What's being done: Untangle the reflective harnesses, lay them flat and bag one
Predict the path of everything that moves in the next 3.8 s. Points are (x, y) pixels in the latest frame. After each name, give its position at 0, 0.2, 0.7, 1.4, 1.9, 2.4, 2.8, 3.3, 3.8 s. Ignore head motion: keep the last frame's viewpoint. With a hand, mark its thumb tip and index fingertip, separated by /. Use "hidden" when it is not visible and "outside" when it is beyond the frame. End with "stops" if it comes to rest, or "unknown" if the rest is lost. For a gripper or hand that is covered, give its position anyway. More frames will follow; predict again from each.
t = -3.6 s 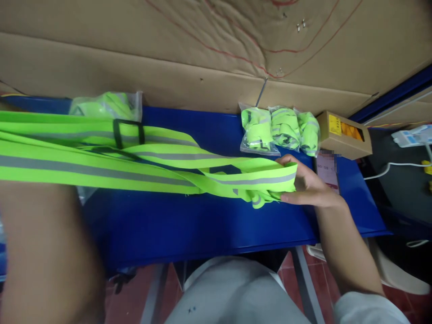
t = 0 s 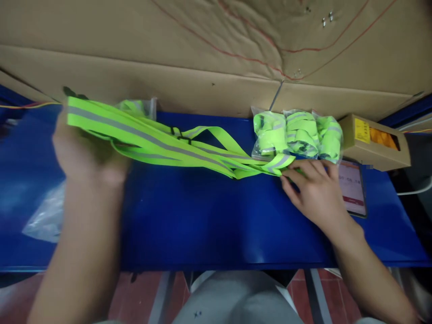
neon green reflective harness with black buckles: (182, 148) (193, 149) (206, 159) (185, 149) (187, 146) (179, 147) (190, 150) (191, 154) (187, 158)
left hand: (61, 83)/(97, 96) (57, 88)/(103, 99) (42, 88)/(98, 100) outside/(89, 86) unknown
right hand: (283, 179)/(281, 177) (304, 176)/(301, 178) (298, 175)/(299, 172) (265, 177)/(266, 169) (287, 161)/(275, 159) (267, 170)/(263, 152) (262, 171)/(261, 150) (236, 176)/(240, 155) (239, 191)/(249, 169)

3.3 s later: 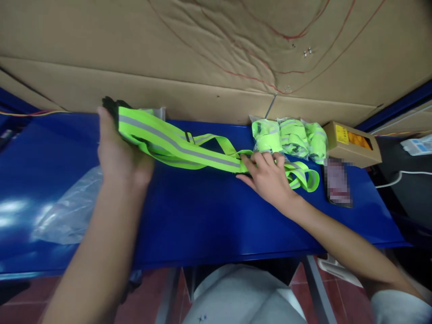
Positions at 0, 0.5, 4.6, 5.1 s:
right hand: (240, 174)/(243, 157) (246, 185)/(253, 166) (283, 174)/(284, 168) (301, 161)/(294, 153)

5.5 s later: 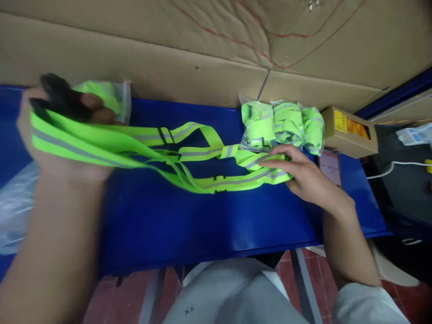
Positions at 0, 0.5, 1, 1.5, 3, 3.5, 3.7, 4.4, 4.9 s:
neon green reflective harness with black buckles: (179, 160) (206, 169) (216, 175) (217, 177) (212, 181) (204, 187) (204, 185) (205, 175) (220, 166)
left hand: (52, 78)/(91, 105) (88, 85)/(121, 124) (108, 98)/(115, 117) (178, 144)/(173, 140) (243, 161)/(242, 159) (243, 155)/(239, 154) (251, 156)/(245, 152) (246, 185)/(246, 177) (234, 156)/(227, 157)
right hand: (287, 176)/(260, 166) (273, 177)/(281, 185) (284, 174)/(278, 170) (282, 165)/(275, 165) (283, 185)/(275, 178) (262, 191)/(264, 175) (273, 182)/(272, 177) (316, 193)/(310, 184) (330, 151)/(316, 151)

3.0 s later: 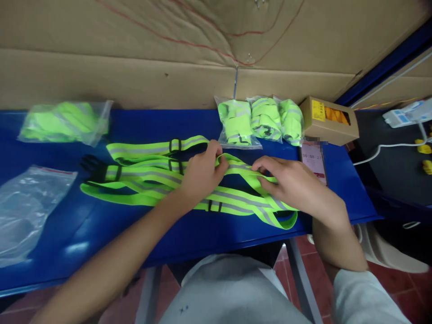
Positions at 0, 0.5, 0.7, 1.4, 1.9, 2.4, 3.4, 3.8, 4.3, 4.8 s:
neon green reflective harness with black buckles: (189, 180) (183, 187) (181, 185) (182, 175) (194, 165) (185, 159) (191, 161) (190, 162) (201, 169) (220, 154)
left hand: (221, 159)/(220, 157) (219, 152)/(216, 152) (225, 153)/(222, 149) (225, 181)/(227, 174) (207, 154)/(205, 156) (175, 137)/(175, 134) (162, 129)/(160, 125) (156, 126)/(154, 122) (208, 156)/(213, 137) (264, 114)/(255, 102)
right hand: (260, 178)/(252, 172) (241, 186)/(244, 170) (250, 175)/(249, 171) (288, 182)/(280, 173) (297, 140)/(286, 141) (278, 181)/(275, 163) (283, 139)/(277, 155) (277, 157)/(277, 149) (263, 157)/(281, 171) (249, 125)/(242, 63)

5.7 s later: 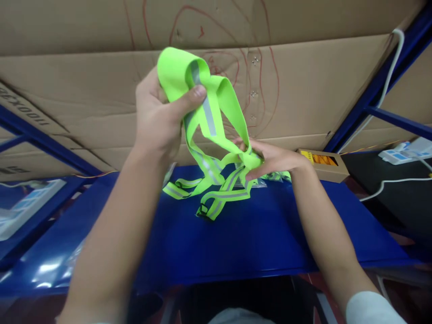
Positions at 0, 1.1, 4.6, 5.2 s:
neon green reflective harness with black buckles: (216, 144) (212, 156) hidden (202, 151)
left hand: (219, 97)/(194, 78) (185, 119)/(174, 117) unknown
right hand: (245, 182)/(230, 156) (251, 130)/(249, 131) unknown

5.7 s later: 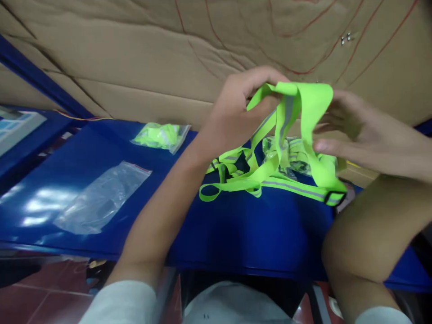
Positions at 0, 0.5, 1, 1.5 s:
neon green reflective harness with black buckles: (277, 153) (276, 154) (290, 154) (296, 156)
left hand: (279, 97)/(291, 102) (240, 138)/(241, 137) (222, 157)/(217, 135) (222, 159)/(220, 151)
right hand: (308, 150)/(302, 110) (326, 90)/(325, 95) (368, 80)/(354, 95) (374, 79)/(362, 99)

